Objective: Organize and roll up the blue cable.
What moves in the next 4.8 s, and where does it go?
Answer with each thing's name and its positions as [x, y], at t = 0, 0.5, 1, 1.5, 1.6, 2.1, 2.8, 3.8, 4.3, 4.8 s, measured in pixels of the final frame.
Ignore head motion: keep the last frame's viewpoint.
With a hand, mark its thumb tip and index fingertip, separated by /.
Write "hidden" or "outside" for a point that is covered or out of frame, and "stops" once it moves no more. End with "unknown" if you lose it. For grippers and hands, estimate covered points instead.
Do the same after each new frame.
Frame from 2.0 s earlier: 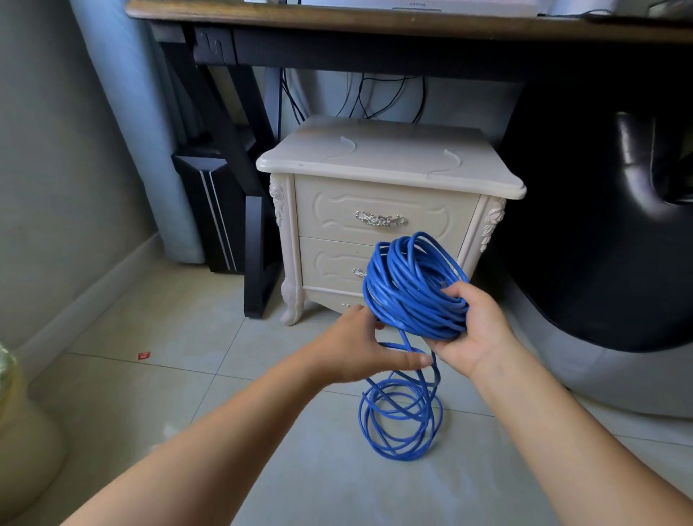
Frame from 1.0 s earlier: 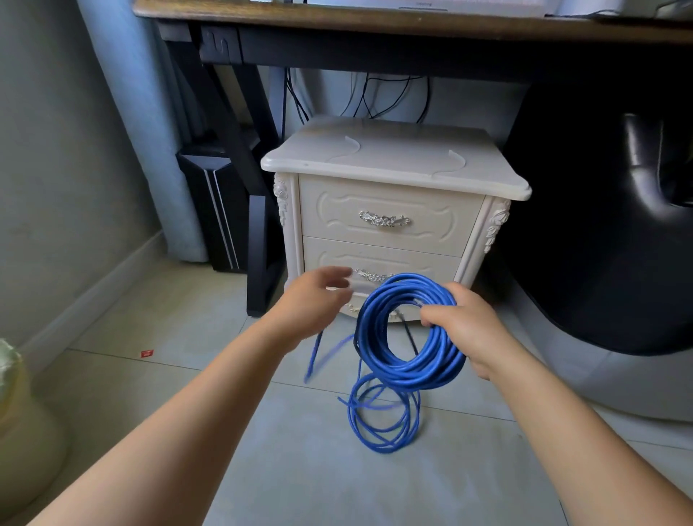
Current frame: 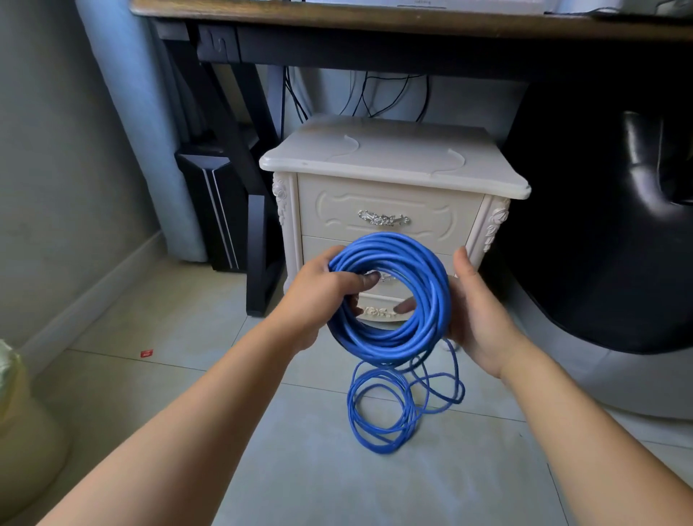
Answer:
blue cable: [388, 320] [380, 313] [395, 351] [387, 342] [383, 327] [391, 317] [384, 341] [420, 292] [438, 295] [405, 345]
left hand: [374, 284]/[371, 269] [361, 269]/[354, 258] [393, 328]/[399, 265] [370, 300]/[374, 274] [361, 289]/[363, 262] [379, 286]/[368, 273] [376, 297]/[368, 283] [381, 312]/[390, 288] [327, 295]/[346, 291] [331, 270]/[359, 268]
right hand: [451, 251]/[397, 287] [382, 299]/[397, 275] [410, 319]/[402, 293] [387, 315]/[401, 282] [389, 311]/[399, 282] [405, 306]/[414, 283] [388, 309]/[388, 285] [437, 286]/[434, 277] [457, 284]/[460, 275] [418, 316]/[420, 299]

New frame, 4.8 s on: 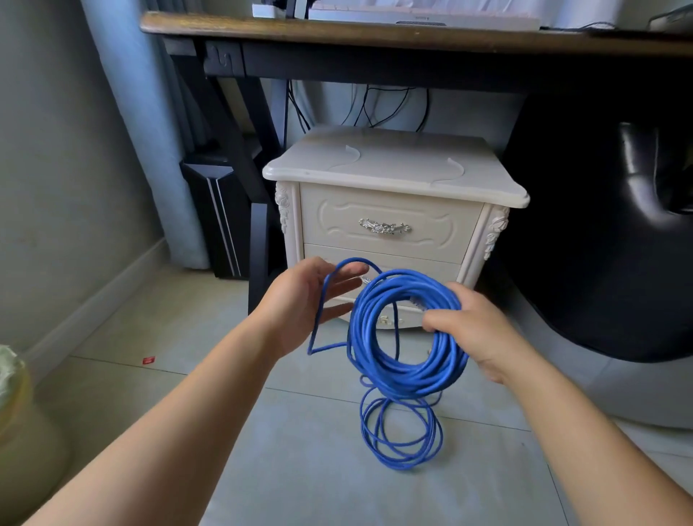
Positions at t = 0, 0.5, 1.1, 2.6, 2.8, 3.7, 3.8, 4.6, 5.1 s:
blue cable: [405, 352] [384, 355] [347, 307] [387, 322] [395, 322] [376, 331] [374, 330] [395, 351] [381, 352]
left hand: [333, 278]/[360, 276] [374, 321]/[368, 278] [319, 258]/[313, 259] [373, 273]/[365, 258] [385, 293]/[371, 260] [363, 295]/[354, 269] [361, 291]/[351, 272] [385, 320]/[388, 249] [367, 302]/[370, 279]
right hand: [418, 323]/[421, 307] [396, 328]/[390, 286] [434, 282]/[429, 284] [398, 303]/[414, 267] [412, 297]/[420, 259] [383, 315]/[396, 275] [381, 313]/[399, 276] [412, 321]/[411, 298] [386, 320]/[391, 305]

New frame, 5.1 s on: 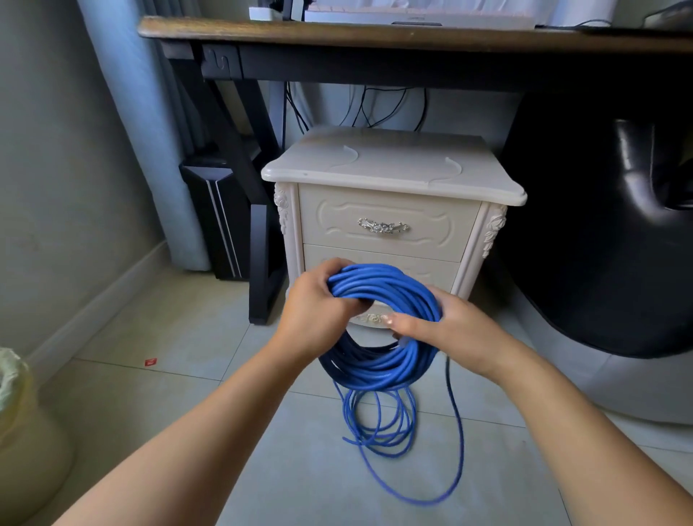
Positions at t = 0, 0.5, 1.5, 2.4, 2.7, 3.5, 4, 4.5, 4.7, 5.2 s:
blue cable: [379, 349] [373, 335] [382, 347] [395, 329] [388, 359] [370, 323] [392, 322] [387, 352] [389, 352] [376, 327]
left hand: [365, 300]/[368, 278] [351, 292]/[346, 284] [372, 313]/[363, 295] [389, 306]/[371, 291] [387, 333]/[390, 261] [351, 280]/[344, 264] [382, 295]/[369, 284] [382, 331]/[389, 296] [370, 319]/[375, 304] [353, 299]/[347, 282]
right hand: [383, 317]/[388, 303] [380, 310]/[394, 288] [378, 323]/[392, 279] [411, 318]/[418, 288] [401, 330]/[381, 292] [381, 301]/[394, 271] [405, 309]/[417, 283] [394, 328]/[379, 289] [385, 324]/[391, 260] [384, 308]/[397, 278]

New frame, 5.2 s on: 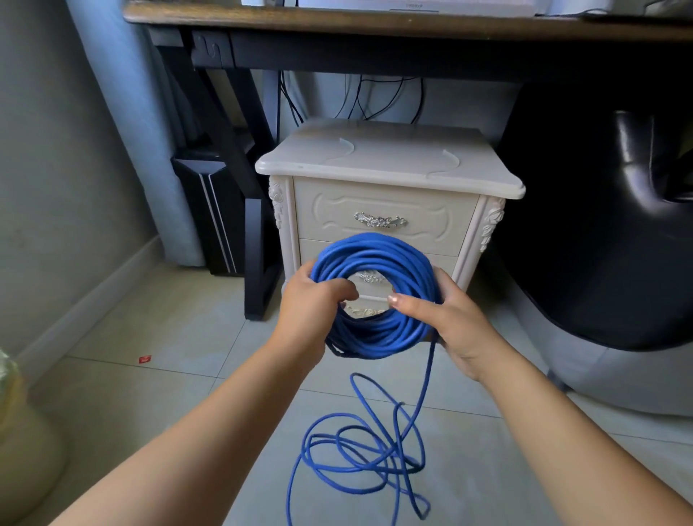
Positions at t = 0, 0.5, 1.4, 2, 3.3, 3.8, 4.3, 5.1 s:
blue cable: [374, 323] [386, 316] [394, 344] [382, 324] [378, 333] [368, 323] [390, 325] [383, 342]
left hand: [350, 294]/[344, 277] [378, 293]/[369, 289] [378, 316]/[373, 293] [358, 290]/[348, 277] [365, 310]/[376, 274] [342, 290]/[334, 274] [381, 297]/[371, 293] [362, 319]/[364, 297]
right hand: [382, 304]/[395, 272] [401, 300]/[413, 278] [400, 311]/[391, 266] [393, 291]/[405, 258] [387, 309]/[375, 264] [373, 311]/[387, 282] [402, 317]/[410, 290] [383, 314]/[384, 257]

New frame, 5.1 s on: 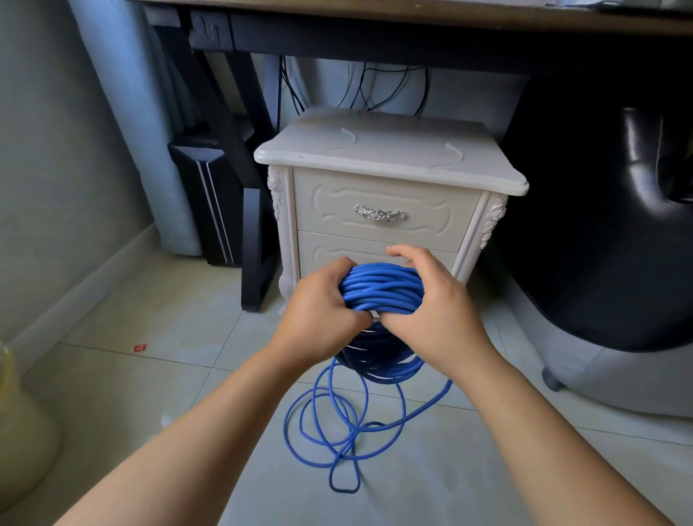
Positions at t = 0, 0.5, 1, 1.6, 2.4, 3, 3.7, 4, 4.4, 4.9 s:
blue cable: [380, 338] [373, 313] [389, 318] [381, 346] [385, 313] [383, 338] [367, 309] [388, 315] [385, 342] [382, 347]
left hand: [360, 314]/[362, 293] [352, 295]/[344, 280] [385, 291]/[358, 241] [358, 314]/[370, 293] [369, 300]/[360, 281] [367, 321]/[380, 268] [346, 295]/[339, 284] [374, 303]/[364, 294] [377, 332]/[385, 258] [361, 324]/[356, 302]
right hand: [382, 310]/[384, 252] [383, 295]/[399, 276] [408, 300]/[414, 260] [385, 314]/[386, 246] [390, 303]/[399, 288] [395, 316]/[376, 267] [371, 295]/[389, 281] [402, 302]/[414, 280] [398, 322]/[379, 283] [383, 307]/[390, 262]

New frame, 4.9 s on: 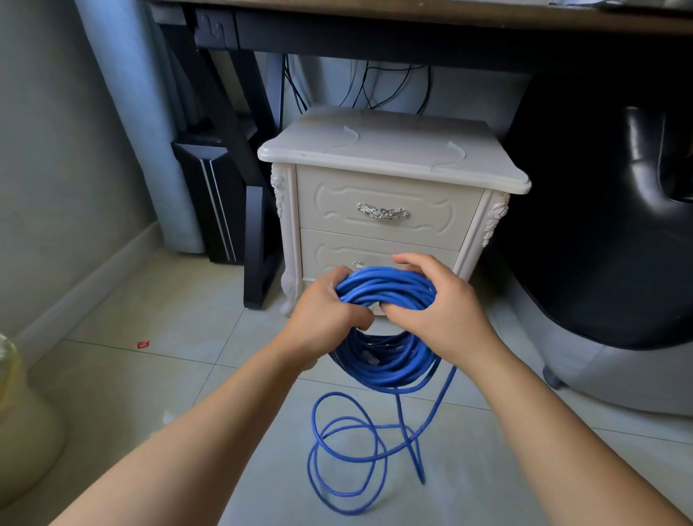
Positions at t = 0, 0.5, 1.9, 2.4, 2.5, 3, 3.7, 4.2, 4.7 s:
blue cable: [384, 343] [377, 314] [377, 325] [382, 314] [388, 313] [387, 342] [372, 306] [389, 324] [386, 334]
left hand: [364, 320]/[360, 298] [354, 304]/[347, 281] [352, 287]/[346, 276] [367, 287]/[360, 292] [375, 287]/[365, 290] [379, 312]/[375, 282] [351, 277]/[340, 271] [388, 296]/[370, 240] [365, 304]/[364, 285]
right hand: [386, 304]/[394, 259] [390, 284]/[413, 261] [388, 290]/[407, 254] [400, 304]/[408, 284] [410, 301]/[417, 275] [393, 320]/[387, 267] [387, 281]/[406, 256] [403, 311]/[400, 269] [379, 304]/[394, 246]

